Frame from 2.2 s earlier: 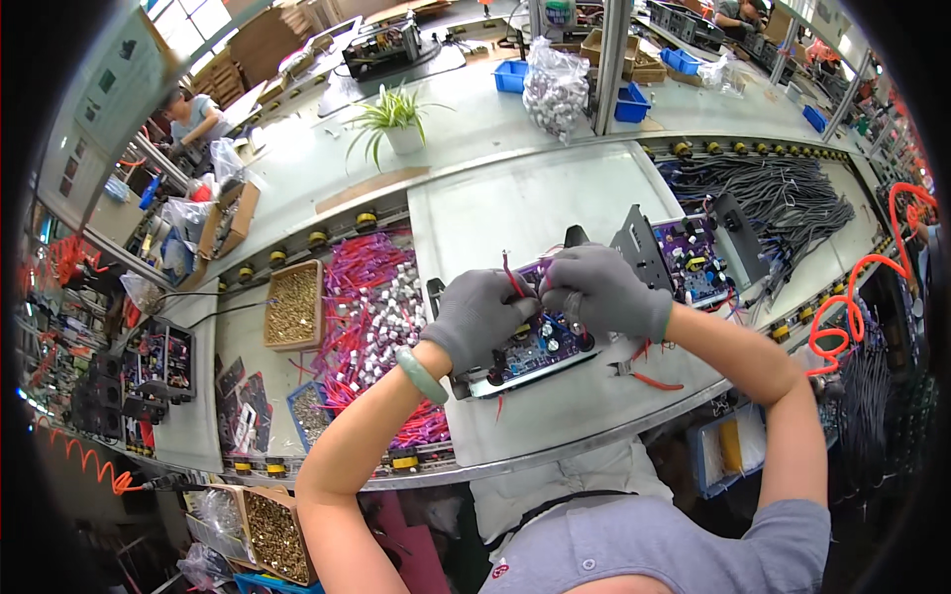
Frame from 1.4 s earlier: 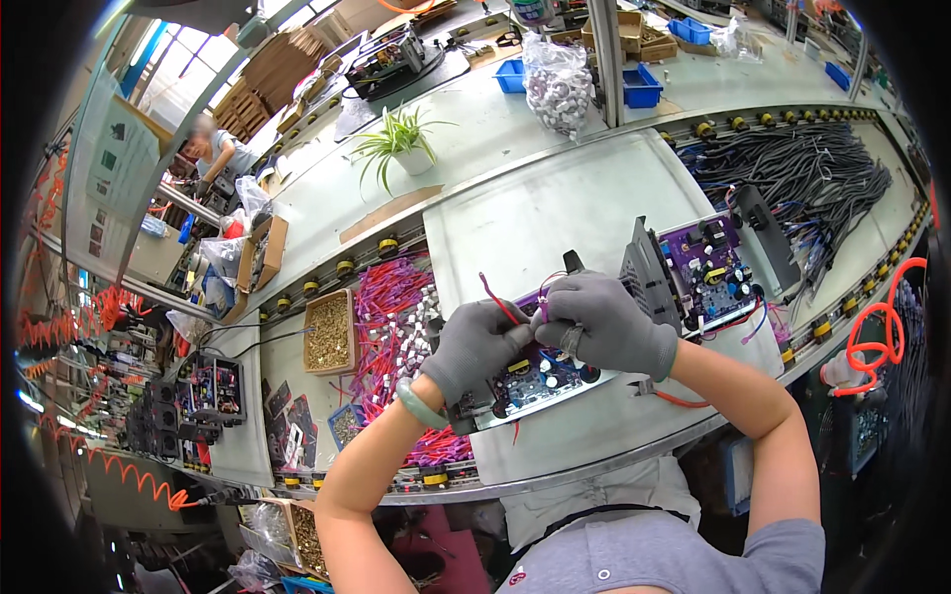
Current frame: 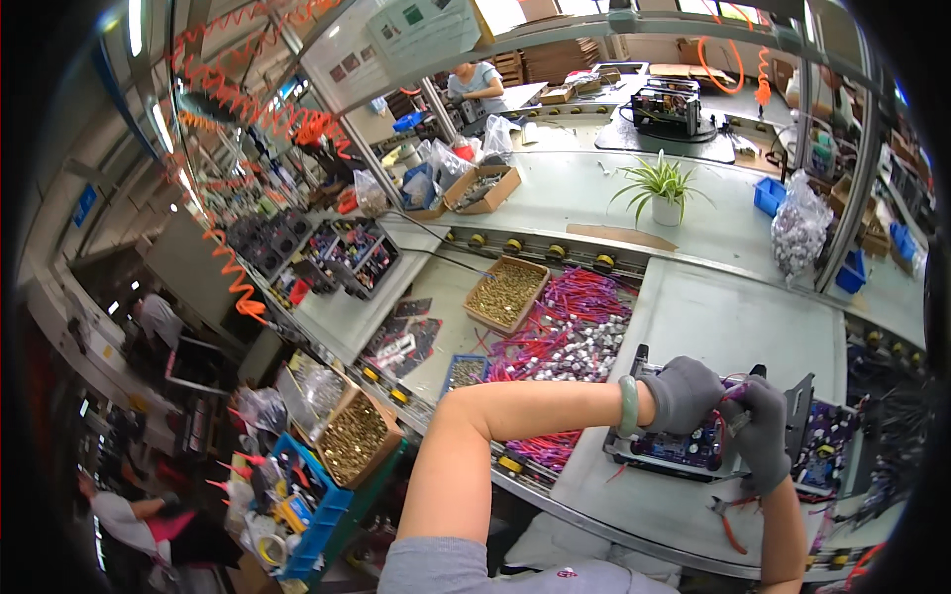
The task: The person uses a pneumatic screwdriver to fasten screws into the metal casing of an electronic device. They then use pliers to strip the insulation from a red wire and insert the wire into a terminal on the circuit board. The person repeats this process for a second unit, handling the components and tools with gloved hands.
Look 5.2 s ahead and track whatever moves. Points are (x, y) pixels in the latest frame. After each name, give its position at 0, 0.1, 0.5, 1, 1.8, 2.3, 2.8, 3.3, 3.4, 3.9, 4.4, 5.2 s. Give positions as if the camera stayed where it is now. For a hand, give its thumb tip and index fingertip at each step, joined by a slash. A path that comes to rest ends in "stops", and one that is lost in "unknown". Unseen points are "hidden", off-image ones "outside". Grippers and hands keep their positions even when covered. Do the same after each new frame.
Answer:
metal chassis with purple circuit board: (676, 432) (676, 432) (676, 432) (676, 432) (676, 432) (682, 432) (688, 425) (683, 426) (681, 427) (689, 423) (700, 424) (711, 427)
red wires with purple connectors: (725, 401) (733, 397) (718, 392) (724, 396) (743, 407) (741, 387) (739, 392) (736, 393) (734, 395) (720, 396) (708, 387) (691, 406)
left hand: (705, 414)/(702, 405) (711, 414)/(706, 406) (695, 413)/(692, 400) (700, 417)/(708, 402) (748, 423)/(745, 414) (743, 399)/(729, 395) (729, 401)/(726, 395) (731, 396)/(727, 393) (731, 399)/(726, 395) (722, 396)/(712, 393) (709, 387)/(712, 376) (711, 388)/(711, 383)
right hand: (727, 405)/(734, 401) (732, 406)/(738, 404) (726, 409)/(732, 405) (724, 412)/(731, 409) (759, 414)/(764, 408) (757, 403)/(758, 403) (748, 412)/(763, 385) (753, 416)/(765, 384) (752, 418)/(764, 385) (748, 415)/(759, 384) (746, 412)/(759, 375) (741, 412)/(753, 383)

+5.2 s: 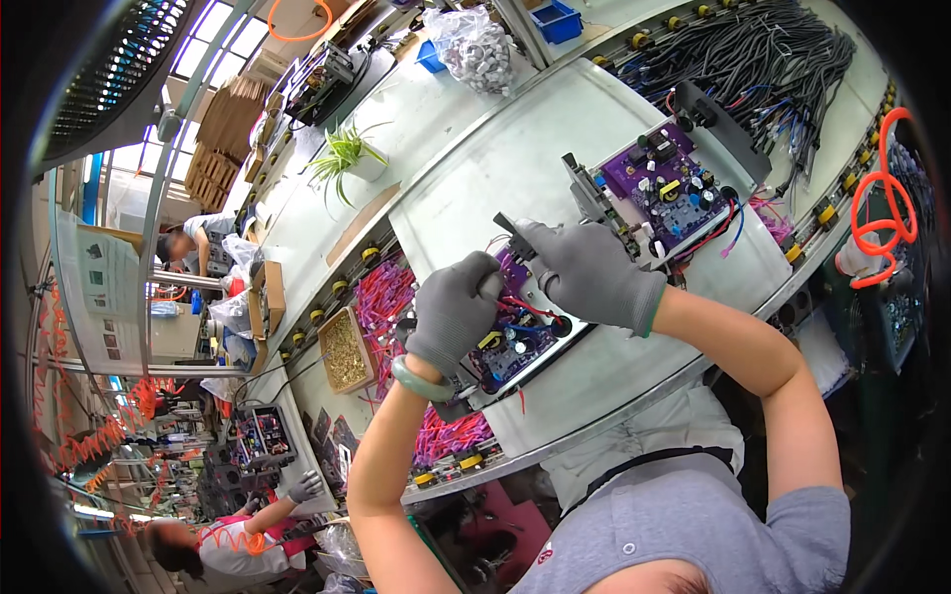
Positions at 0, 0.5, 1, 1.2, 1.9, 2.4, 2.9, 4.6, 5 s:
metal chassis with purple circuit board: (505, 327) (509, 328) (507, 327) (415, 383) stops
metal chassis with purple circuit board: (666, 189) (666, 189) (666, 189) (669, 198) (594, 245) (556, 269) (563, 270) (567, 257) (567, 253)
pale green conveyor pallet: (559, 249) (559, 249) (559, 249) (559, 249) (531, 273) (508, 288) (505, 295) stops
red wires with purple connectors: (505, 300) (518, 303) hidden hidden hidden (403, 362) stops
left hand: (496, 276)/(494, 270) (500, 272)/(494, 276) (512, 268)/(505, 267) (570, 216)/(547, 179) (533, 273)/(483, 227) (493, 292)/(475, 295) (496, 290)/(479, 299) (596, 289)/(577, 253) (584, 256)/(578, 254)
right hand: (542, 262)/(527, 227) (542, 262)/(525, 224) (539, 266)/(519, 235) (610, 243)/(582, 189) (647, 206)/(638, 169) (556, 162)/(548, 159) (538, 193)/(526, 187) (621, 260)/(617, 257) (607, 257)/(610, 246)

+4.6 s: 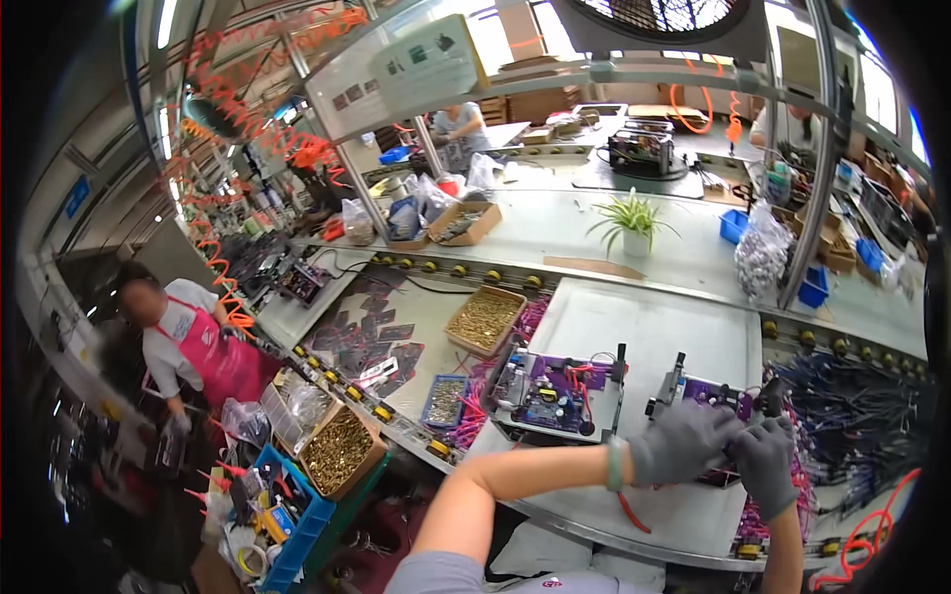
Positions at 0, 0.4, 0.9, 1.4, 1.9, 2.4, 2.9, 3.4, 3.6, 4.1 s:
left hand: (719, 451)/(732, 422) (725, 430)/(724, 426) (731, 449)/(733, 430) (697, 492)/(710, 463) (699, 486)/(702, 474) (718, 501)/(719, 484) (699, 507)/(699, 497) stops
right hand: (737, 451)/(739, 447) (733, 443)/(741, 438) (741, 436)/(748, 438) (734, 428)/(740, 429) (742, 420)/(750, 427) (739, 430)/(743, 430) (732, 431)/(739, 430) (730, 432)/(737, 433) (733, 433)/(735, 434) (728, 432)/(729, 429)

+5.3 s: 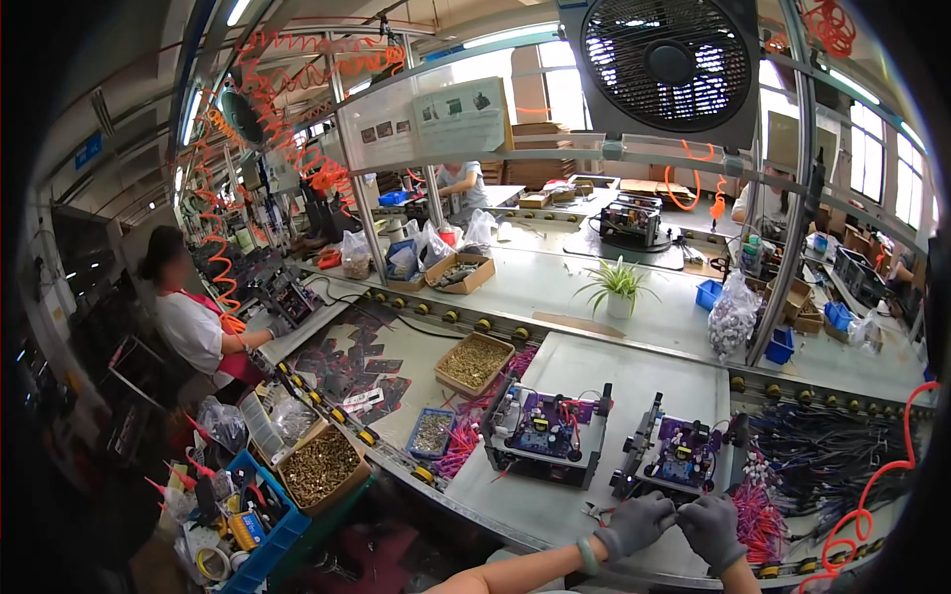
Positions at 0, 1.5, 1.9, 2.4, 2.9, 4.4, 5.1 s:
left hand: (676, 517)/(668, 516) (677, 515)/(692, 491) (673, 513)/(691, 493) (674, 513)/(690, 495) (676, 517)/(692, 495) (670, 413)/(662, 414) (666, 409)/(662, 418)
right hand: (677, 521)/(682, 517) (719, 449)/(724, 452) (719, 457)/(722, 458) (719, 462)/(721, 459) (714, 445)/(715, 444) (647, 482)/(642, 470) (646, 477)/(650, 472)

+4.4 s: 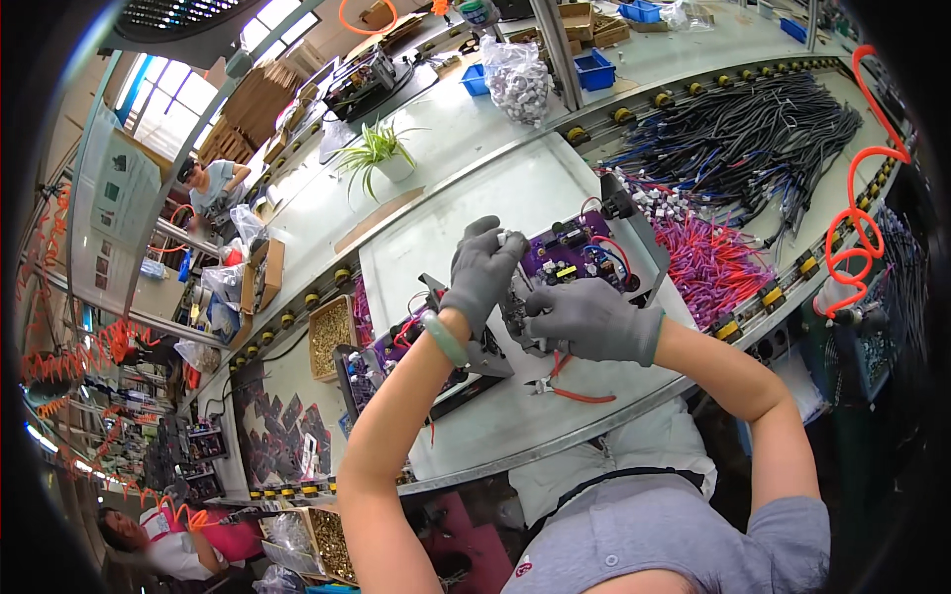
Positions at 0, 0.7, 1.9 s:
left hand: (517, 240)/(513, 243) (510, 237)/(516, 246) (512, 284)/(500, 244)
right hand: (558, 333)/(540, 330) (553, 323)/(552, 315) (516, 280)/(504, 275)

